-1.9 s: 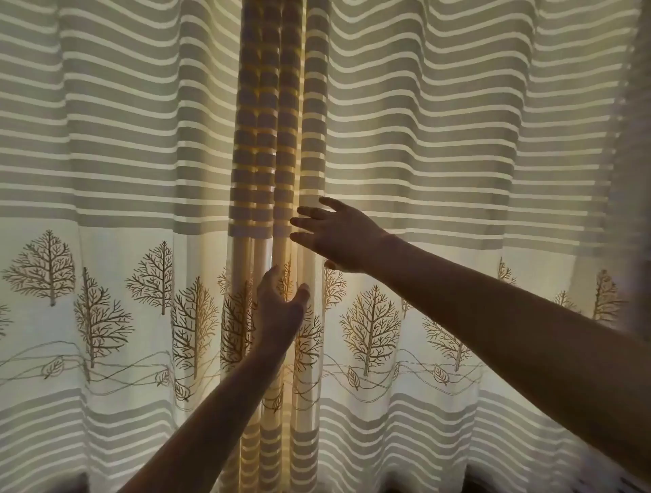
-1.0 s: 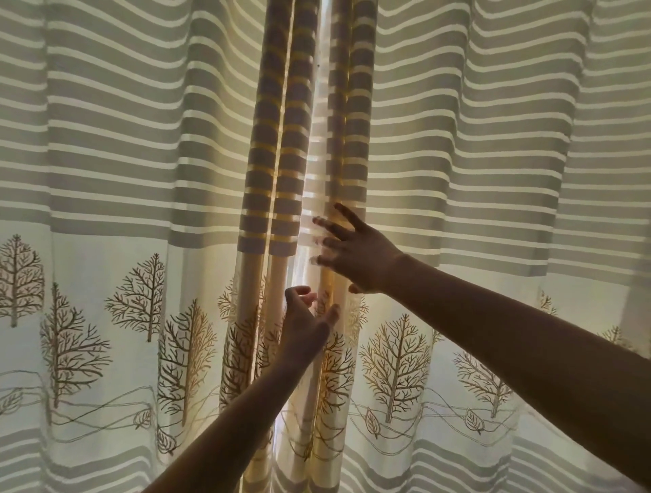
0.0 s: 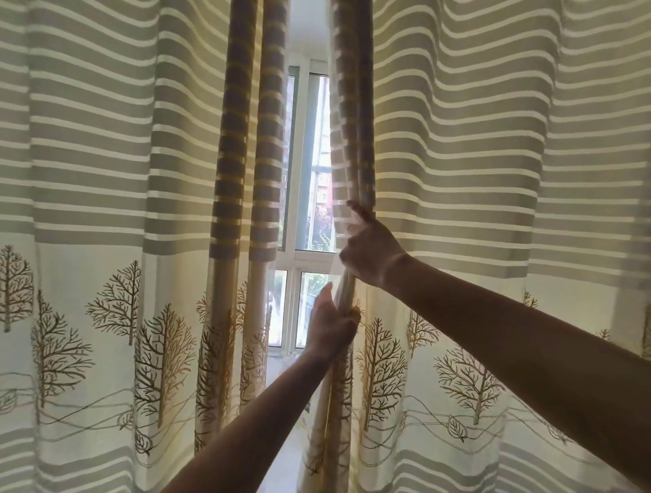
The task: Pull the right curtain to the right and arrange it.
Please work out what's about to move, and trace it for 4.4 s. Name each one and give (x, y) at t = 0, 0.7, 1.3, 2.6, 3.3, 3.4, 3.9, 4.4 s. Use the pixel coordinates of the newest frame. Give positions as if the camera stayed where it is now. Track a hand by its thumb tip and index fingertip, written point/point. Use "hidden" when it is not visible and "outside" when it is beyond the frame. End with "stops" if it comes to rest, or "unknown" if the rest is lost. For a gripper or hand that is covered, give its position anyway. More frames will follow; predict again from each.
striped curtain with tree pattern: (468, 219) (498, 224) (524, 232) (600, 238) outside outside outside outside
left hand: (358, 311)/(345, 287) (401, 316)/(403, 298) (467, 320)/(461, 300) (540, 308)/(529, 283) (632, 320)/(623, 292) (645, 323)/(634, 293) outside/(646, 291) outside
right hand: (362, 260)/(369, 257) (415, 259)/(416, 256) (467, 263)/(464, 256) (530, 254)/(528, 255) (629, 254)/(610, 257) (641, 255)/(621, 257) outside/(643, 263) outside

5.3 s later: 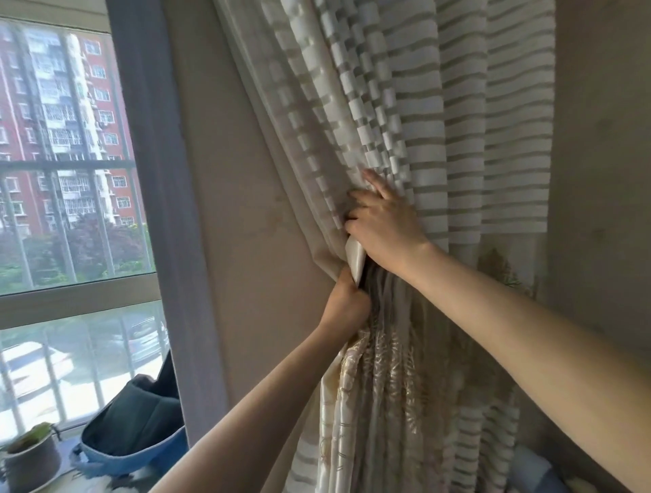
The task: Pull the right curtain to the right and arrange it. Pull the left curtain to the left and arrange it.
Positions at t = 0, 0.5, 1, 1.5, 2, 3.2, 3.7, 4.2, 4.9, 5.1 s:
striped curtain with tree pattern: (432, 208) (459, 213) (476, 210) (493, 211) (485, 210) (144, 283) (144, 283) hidden hidden hidden
left hand: (360, 297)/(368, 272) (393, 282)/(393, 252) (428, 275)/(432, 249) (471, 276)/(472, 254) (454, 286)/(464, 268) (216, 338)/(220, 300) (11, 318)/(36, 288) outside unknown
right hand: (360, 229)/(356, 227) (397, 218)/(391, 221) (435, 215)/(433, 224) (471, 212)/(471, 223) (462, 227)/(459, 228) (224, 293)/(227, 240) outside/(47, 248) outside unknown

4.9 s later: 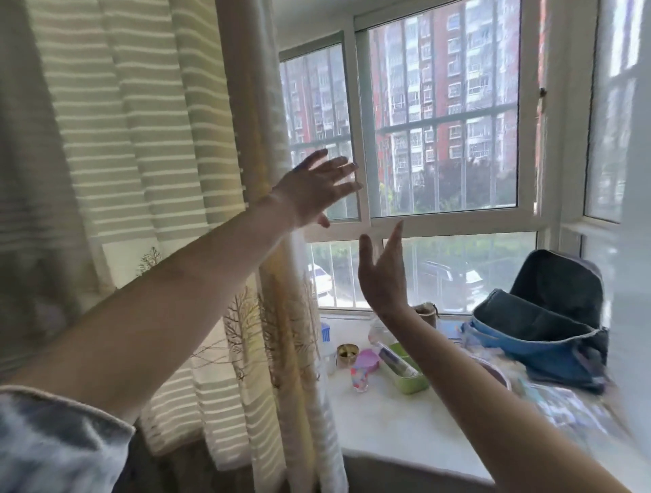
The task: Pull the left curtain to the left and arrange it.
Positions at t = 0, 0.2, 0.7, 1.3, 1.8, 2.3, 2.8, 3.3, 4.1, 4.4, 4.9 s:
striped curtain with tree pattern: (168, 213) (168, 213) (168, 213) (167, 215) (169, 219) (177, 220) (166, 220) (120, 221) (77, 228) (65, 228) (54, 231)
left hand: (324, 222)/(360, 177) (307, 235)/(336, 186) (249, 242)/(296, 207) (249, 224)/(270, 218) (251, 220)/(269, 214) (258, 218)/(274, 207) (244, 216)/(257, 213) (192, 211)/(201, 213) (145, 214)/(154, 213) (128, 214)/(140, 214) (117, 215)/(130, 216)
right hand: (361, 234)/(401, 218) (318, 240)/(358, 224) (248, 241)/(299, 220) (223, 241)/(275, 224) (245, 246)/(275, 225) (258, 246)/(278, 223) (245, 246)/(259, 224) (185, 240)/(205, 220) (138, 238)/(153, 224) (117, 238)/(140, 224) (109, 235)/(125, 220)

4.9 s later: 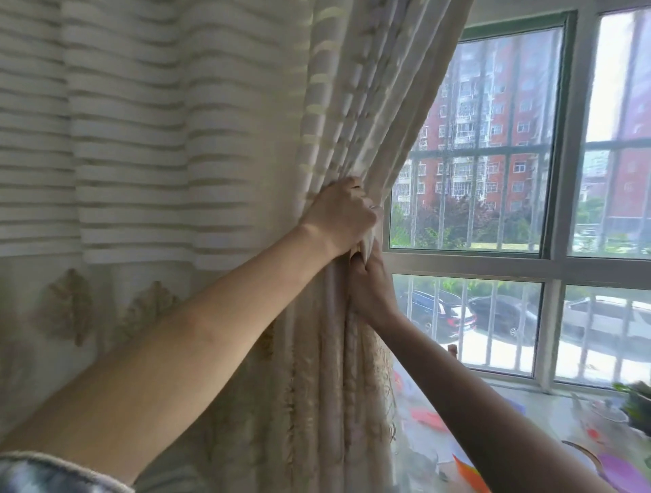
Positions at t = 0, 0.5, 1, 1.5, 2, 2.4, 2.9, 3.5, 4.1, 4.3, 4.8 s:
striped curtain with tree pattern: (214, 234) (171, 228) (153, 231) (100, 221) (99, 218) (68, 220) (34, 216) outside outside outside outside
left hand: (353, 217)/(363, 222) (317, 218)/(325, 223) (291, 222)/(300, 232) (241, 214)/(258, 220) (231, 205)/(253, 209) (186, 208)/(220, 210) (160, 204)/(185, 206) (119, 207)/(136, 209) (74, 210)/(87, 213) (68, 210)/(84, 213) (24, 210)/(45, 209)
right hand: (356, 256)/(360, 228) (315, 256)/(323, 225) (291, 260)/(311, 237) (237, 263)/(258, 237) (219, 266)/(246, 231) (186, 265)/(213, 230) (153, 259)/(169, 224) (103, 255)/(119, 222) (54, 254)/(74, 224) (53, 253)/(68, 224) (19, 251)/(39, 227)

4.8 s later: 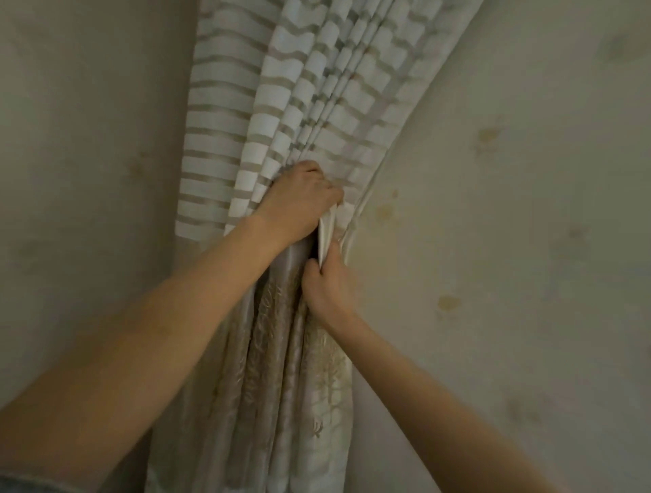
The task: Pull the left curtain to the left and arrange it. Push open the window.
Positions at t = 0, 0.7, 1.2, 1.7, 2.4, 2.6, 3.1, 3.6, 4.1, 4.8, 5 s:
striped curtain with tree pattern: (264, 198) (284, 202) (346, 228) (487, 254) outside outside hidden hidden hidden hidden hidden
left hand: (318, 204)/(329, 205) (336, 220)/(342, 223) (424, 265)/(470, 263) (641, 294)/outside outside unknown
right hand: (311, 262)/(321, 229) (324, 279)/(340, 233) (400, 300)/(433, 264) (573, 326)/(584, 299) outside outside unknown

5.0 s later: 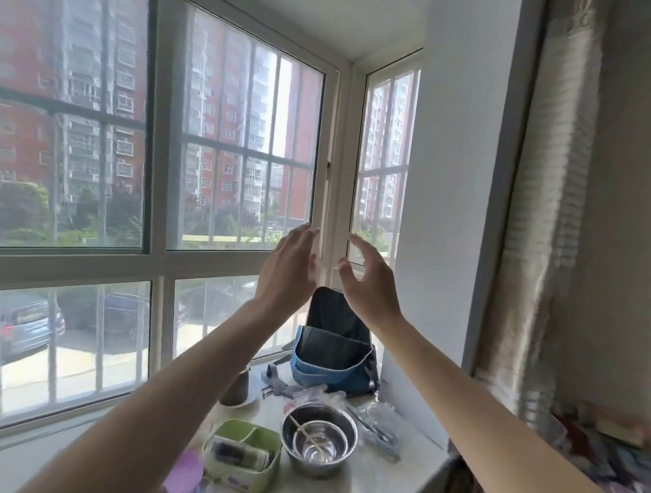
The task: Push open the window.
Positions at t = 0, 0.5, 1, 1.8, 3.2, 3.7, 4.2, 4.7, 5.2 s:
white-framed sliding window pane: (254, 153) (254, 153) (254, 153) (254, 153) (267, 155) (267, 156) (261, 153) (237, 148) (212, 143)
left hand: (312, 257)/(315, 228) (332, 243)/(335, 221) (320, 232)/(323, 214) (304, 218)/(308, 202) (311, 224)/(323, 223) (311, 223)/(322, 222) (305, 225)/(317, 222) (290, 223)/(303, 220) (272, 223)/(286, 220)
right hand: (340, 258)/(347, 234) (353, 243)/(355, 226) (340, 234)/(341, 220) (327, 229)/(330, 218) (312, 241)/(317, 240) (311, 240)/(317, 239) (305, 241)/(311, 240) (288, 241)/(295, 240) (271, 240)/(279, 238)

